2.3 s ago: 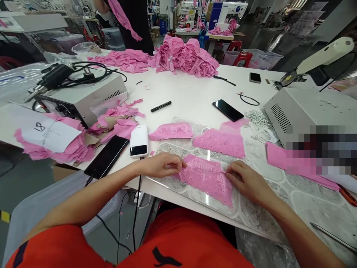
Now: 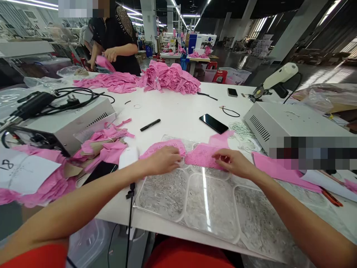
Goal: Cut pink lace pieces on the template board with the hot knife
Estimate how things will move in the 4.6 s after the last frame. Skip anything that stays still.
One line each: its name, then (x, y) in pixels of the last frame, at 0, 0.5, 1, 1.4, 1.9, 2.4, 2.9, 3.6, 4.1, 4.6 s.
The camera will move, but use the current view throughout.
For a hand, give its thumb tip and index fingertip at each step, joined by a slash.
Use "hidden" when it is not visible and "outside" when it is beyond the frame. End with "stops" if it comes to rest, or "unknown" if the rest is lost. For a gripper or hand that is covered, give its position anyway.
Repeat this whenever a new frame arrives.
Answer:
sheer pink lace piece: (204, 156) (211, 155) (209, 156) (209, 157) (191, 190) stops
sheer pink lace piece: hidden hidden hidden hidden (205, 161) (209, 157) (216, 159) (291, 210) (324, 230) (324, 230)
left hand: (177, 164)/(176, 164) (192, 161)/(190, 162) (191, 154)/(191, 159) (185, 164)/(186, 170) (184, 166)/(186, 167) (189, 158)/(189, 163) (211, 160)/(201, 160) (240, 199)/(237, 201) (240, 182)/(240, 185) (267, 171)/(264, 164)
right hand: (215, 158)/(210, 157) (222, 165)/(218, 165) (217, 167)/(217, 160) (224, 170)/(217, 167) (208, 167)/(203, 166) (205, 163)/(203, 164) (211, 149)/(208, 149) (300, 210)/(304, 218) (302, 208)/(300, 209) (299, 179)/(290, 178)

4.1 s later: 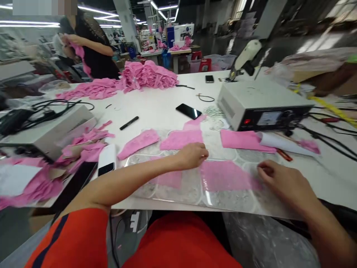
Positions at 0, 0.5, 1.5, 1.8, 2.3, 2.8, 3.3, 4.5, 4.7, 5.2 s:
plain pink fabric piece: (243, 141) (244, 139) (234, 163) (229, 171) (234, 173) stops
plain pink fabric piece: hidden (240, 141) (230, 166) (225, 175) (231, 176) stops
left hand: (205, 158)/(207, 161) (234, 146)/(233, 141) (216, 164)/(215, 169) (212, 179)/(209, 185) (210, 177)/(208, 184) (207, 178)/(206, 184) (209, 180)/(211, 183) (210, 178)/(213, 182) (210, 178)/(212, 183) (214, 175)/(214, 181)
right hand: (261, 171)/(260, 173) (259, 148)/(254, 148) (251, 170)/(245, 172) (253, 181)/(243, 180) (266, 185)/(257, 180) (269, 188)/(258, 181) (271, 185)/(264, 179) (270, 180)/(269, 184) stops

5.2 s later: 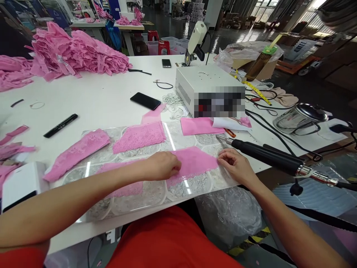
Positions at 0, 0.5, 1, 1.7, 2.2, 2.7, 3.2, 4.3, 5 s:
plain pink fabric piece: (194, 162) (192, 169) (187, 170) (172, 162) (124, 178) (122, 181) (116, 183) (111, 174) (111, 174)
plain pink fabric piece: (194, 162) (192, 170) (187, 171) (191, 166) stops
left hand: (175, 170)/(177, 175) (213, 157)/(214, 160) (213, 157)/(215, 161) (161, 147)/(157, 149) (78, 194)/(80, 192) (72, 201)/(76, 200) (70, 199)/(75, 205) (162, 189)/(173, 179) (161, 187)/(172, 180)
right hand: (218, 159)/(219, 162) (219, 159)/(218, 161) (219, 159)/(219, 161) (178, 167)/(176, 164) (142, 180)/(133, 185) (138, 189)/(128, 197) (144, 192)/(133, 197) (220, 171)/(214, 167) (226, 171)/(222, 167)

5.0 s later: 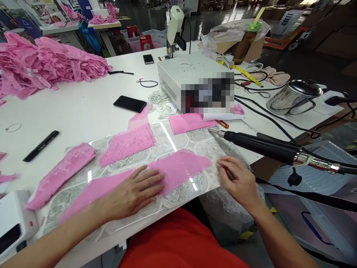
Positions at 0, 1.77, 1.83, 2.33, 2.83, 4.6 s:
black-handled hot knife: (265, 147) (284, 162) (283, 162) (254, 172) (226, 182) hidden
left hand: (155, 196)/(167, 186) (191, 180)/(199, 169) (191, 181)/(199, 168) (176, 178)/(185, 171) (156, 197)/(166, 191) (121, 211)/(135, 199)
right hand: (222, 167)/(217, 164) (281, 156)/(270, 151) (281, 156)/(270, 152) unknown

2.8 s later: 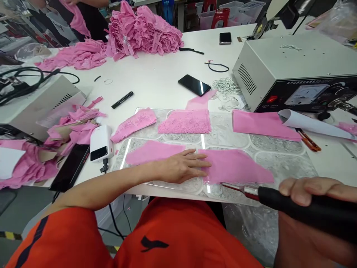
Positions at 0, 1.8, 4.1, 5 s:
black-handled hot knife: (310, 208) hidden (193, 167) (142, 157)
left hand: (197, 177)/(206, 177) (165, 171)/(176, 168) (122, 162)/(141, 160) (127, 163)/(143, 160)

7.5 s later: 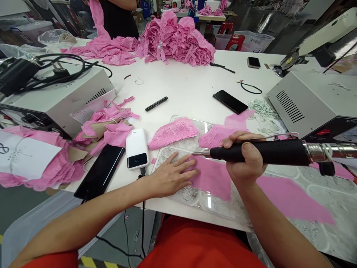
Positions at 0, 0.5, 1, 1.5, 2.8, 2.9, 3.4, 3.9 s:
black-handled hot knife: (265, 153) (353, 174) (354, 186) outside outside outside outside outside
left hand: (190, 184)/(198, 172) (188, 180)/(197, 171) (210, 188)/(217, 176) (214, 191)/(222, 179) (212, 214)/(224, 198) stops
right hand: (240, 144)/(239, 142) (324, 165)/(316, 154) (331, 178)/(322, 164) (331, 178)/(327, 166) (348, 192)/(333, 180) (341, 190)/(329, 178) (334, 187)/(320, 178) outside/(338, 195)

